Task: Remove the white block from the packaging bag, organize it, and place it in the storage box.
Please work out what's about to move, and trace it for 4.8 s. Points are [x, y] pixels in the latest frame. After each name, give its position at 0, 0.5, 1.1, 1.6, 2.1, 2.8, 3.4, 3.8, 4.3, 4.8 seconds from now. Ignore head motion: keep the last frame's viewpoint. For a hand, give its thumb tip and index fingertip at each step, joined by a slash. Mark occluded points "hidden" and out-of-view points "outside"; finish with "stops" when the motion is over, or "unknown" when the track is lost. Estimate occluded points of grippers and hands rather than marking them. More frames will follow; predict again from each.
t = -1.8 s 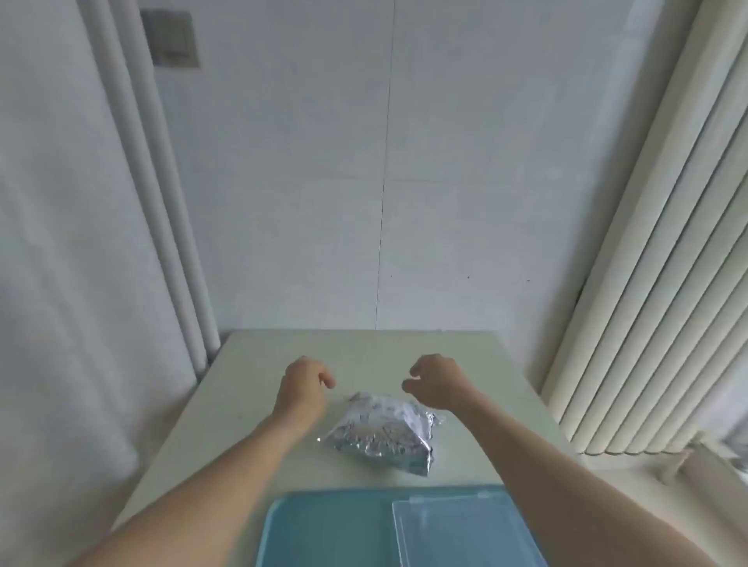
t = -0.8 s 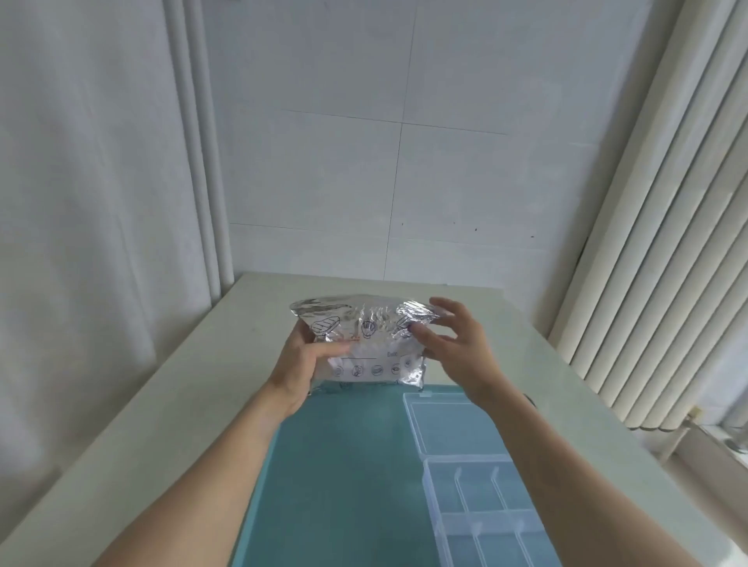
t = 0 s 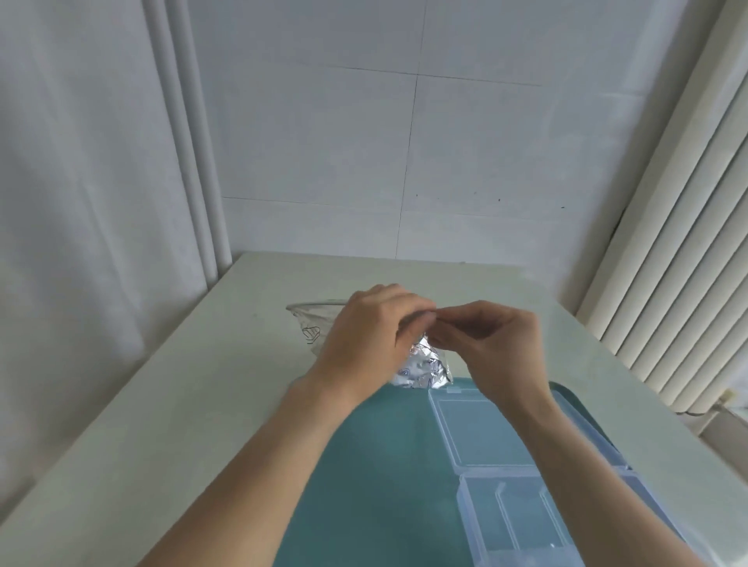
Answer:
silver foil packaging bag: [386, 351] [401, 342] [414, 340] [405, 342] [339, 404] [333, 411] [336, 404] [351, 404] [368, 404] [362, 392]
stack of white pads: hidden hidden hidden hidden [390, 366] [391, 369] [399, 348] [431, 344] [497, 368] [496, 361]
left hand: [428, 313]/[430, 304] [399, 296]/[397, 299] [325, 290]/[325, 295] [356, 313]/[347, 322] [356, 361]/[348, 400] [365, 361]/[360, 376] [380, 350]/[363, 366] [382, 330]/[358, 346] [425, 392]/[397, 388] [496, 393]/[492, 331]
right hand: [429, 326]/[434, 319] [446, 310]/[443, 306] [506, 311]/[509, 317] [483, 319]/[482, 316] [395, 362]/[421, 319] [361, 389]/[375, 363] [382, 364]/[392, 365] [432, 344]/[434, 344] [490, 370]/[493, 366] [481, 366]/[470, 367]

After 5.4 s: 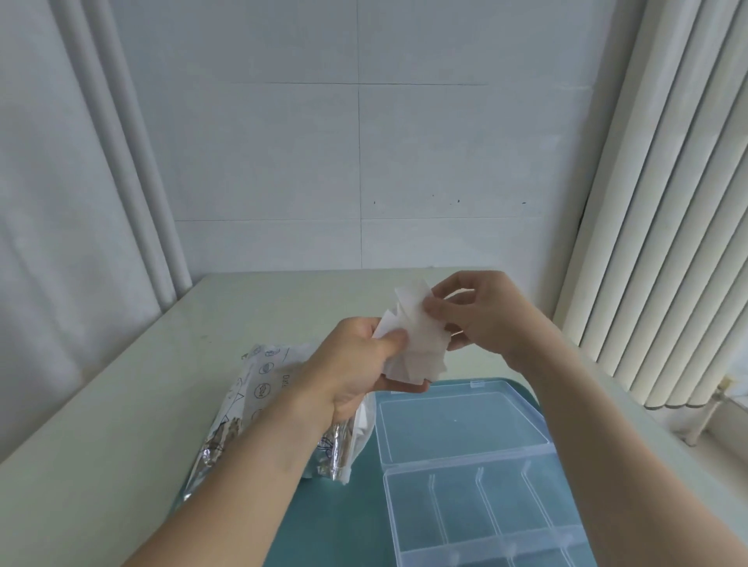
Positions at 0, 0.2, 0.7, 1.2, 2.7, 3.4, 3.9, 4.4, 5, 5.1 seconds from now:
stack of white pads: [416, 337] [415, 335] [393, 321] [376, 326] [385, 361] [392, 363] [397, 365] [404, 347] [398, 328] [397, 334]
left hand: [404, 333]/[417, 337] [408, 333]/[421, 335] [402, 320]/[400, 309] [378, 302]/[395, 310] [402, 317]/[422, 333] [431, 338]/[439, 348] [433, 310]/[456, 346] [402, 316]/[438, 347] [382, 318]/[414, 338] [385, 315]/[419, 334]
right hand: [423, 303]/[429, 306] [423, 295]/[421, 301] [419, 297]/[419, 311] [393, 321]/[403, 341] [398, 329]/[395, 321] [390, 375]/[369, 310] [411, 344]/[410, 338] [432, 317]/[427, 312] [438, 296]/[428, 291] [431, 308]/[425, 302]

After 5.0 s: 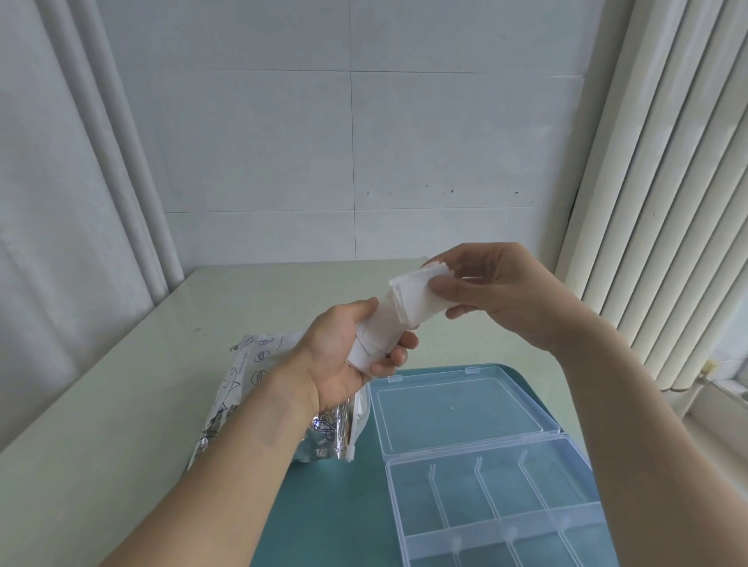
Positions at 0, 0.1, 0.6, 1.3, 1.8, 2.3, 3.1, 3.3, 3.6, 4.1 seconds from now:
stack of white pads: [397, 314] [396, 321] [398, 330] [390, 327] [390, 332] [387, 333] [378, 326] [390, 329] [387, 337] [380, 348]
left hand: [381, 305]/[413, 325] [384, 302]/[418, 320] [394, 293]/[437, 315] [402, 316]/[415, 325] [391, 286]/[437, 313] [386, 288]/[428, 319] [369, 264]/[416, 296] [410, 301]/[421, 302] [417, 316]/[430, 314] [414, 312]/[410, 313]
right hand: [436, 283]/[427, 278] [430, 294]/[423, 289] [408, 307]/[405, 298] [457, 258]/[454, 253] [402, 307]/[404, 299] [400, 314]/[405, 301] [365, 375]/[357, 276] [370, 376]/[362, 277] [372, 382]/[369, 323] [371, 370]/[362, 273]

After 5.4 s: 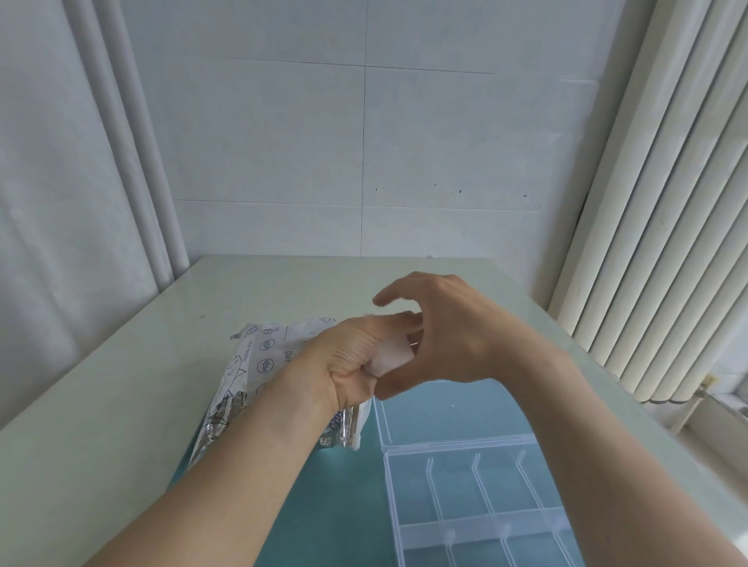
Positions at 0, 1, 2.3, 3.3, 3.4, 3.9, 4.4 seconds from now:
silver foil packaging bag: [269, 374] [269, 374] [269, 374] [269, 374] [269, 374] [269, 374] [291, 394]
stack of white pads: [392, 353] [421, 395] [427, 497] [417, 499] [418, 501] [414, 510] [414, 510]
left hand: [439, 325]/[438, 324] [452, 417]/[447, 354] [427, 543]/[385, 452] [423, 540]/[390, 515] [421, 536]/[387, 516] [275, 344]/[270, 326] [252, 369]/[262, 345]
right hand: [370, 395]/[369, 303] [446, 400]/[436, 382] [412, 457]/[458, 459] [399, 481]/[438, 493] [410, 479]/[448, 495] [433, 421]/[440, 446] [341, 407]/[337, 360]

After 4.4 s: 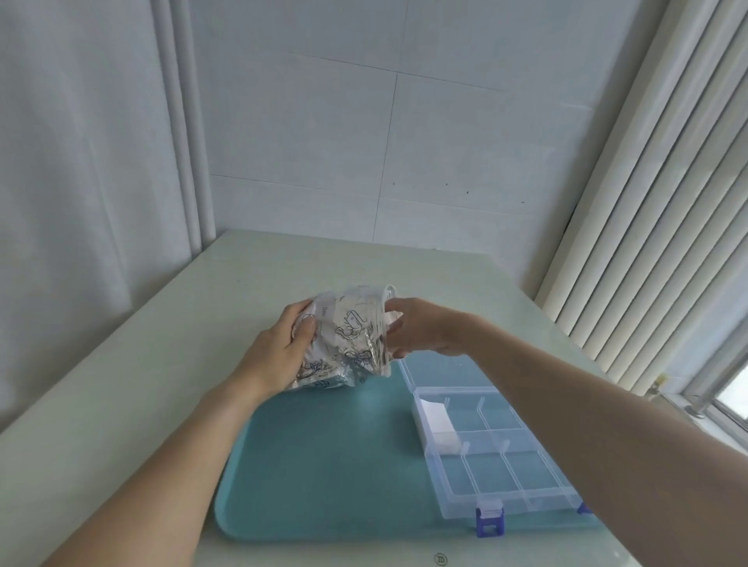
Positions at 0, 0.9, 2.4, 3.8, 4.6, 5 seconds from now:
silver foil packaging bag: [341, 339] [337, 333] [342, 346] [319, 330] stops
stack of white pads: hidden [394, 314] [387, 331] [430, 301] [447, 290] [447, 311]
left hand: [313, 317]/[315, 301] [304, 312]/[305, 286] [406, 296]/[383, 308] [435, 271]/[438, 289] [445, 286]/[452, 290] [452, 263]/[478, 298]
right hand: [380, 353]/[373, 319] [397, 316]/[410, 316] [415, 331]/[403, 329] [443, 283]/[436, 292] [477, 271]/[477, 276] [460, 291]/[450, 275]

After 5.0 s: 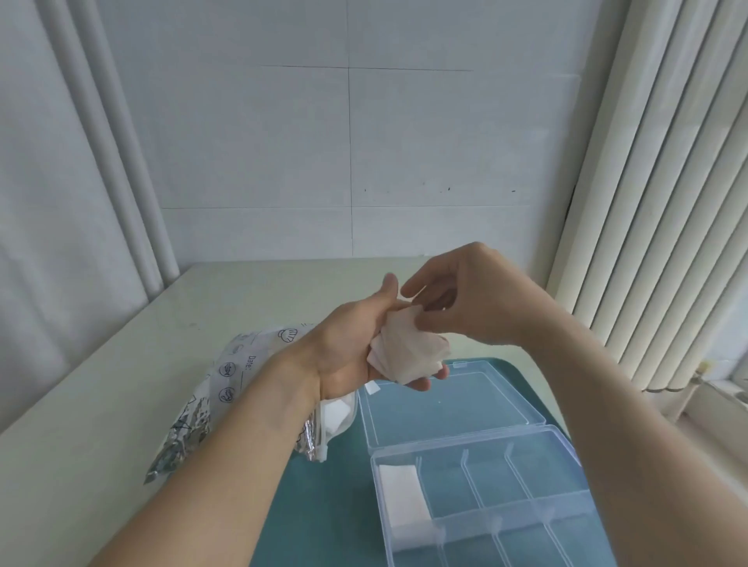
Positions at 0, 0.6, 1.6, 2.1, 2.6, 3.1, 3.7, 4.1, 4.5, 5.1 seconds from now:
stack of white pads: [408, 347] [379, 298] [375, 299] [384, 284] [410, 290] [401, 292] [357, 287] [332, 273] [330, 248] [375, 306]
left hand: [405, 285]/[447, 326] [377, 289]/[391, 279] [346, 278]/[367, 276] [372, 279]/[377, 275] [388, 282]/[402, 282] [400, 285]/[410, 289] [336, 226]/[358, 239] [338, 234]/[329, 226] [362, 235]/[338, 208] [416, 295]/[419, 287]
right hand: [423, 319]/[407, 300] [404, 290]/[385, 285] [399, 306]/[406, 305] [396, 288]/[403, 292] [424, 303]/[432, 307] [409, 299]/[412, 300] [364, 296]/[366, 288] [343, 272]/[345, 294] [347, 270]/[340, 269] [369, 353]/[356, 285]

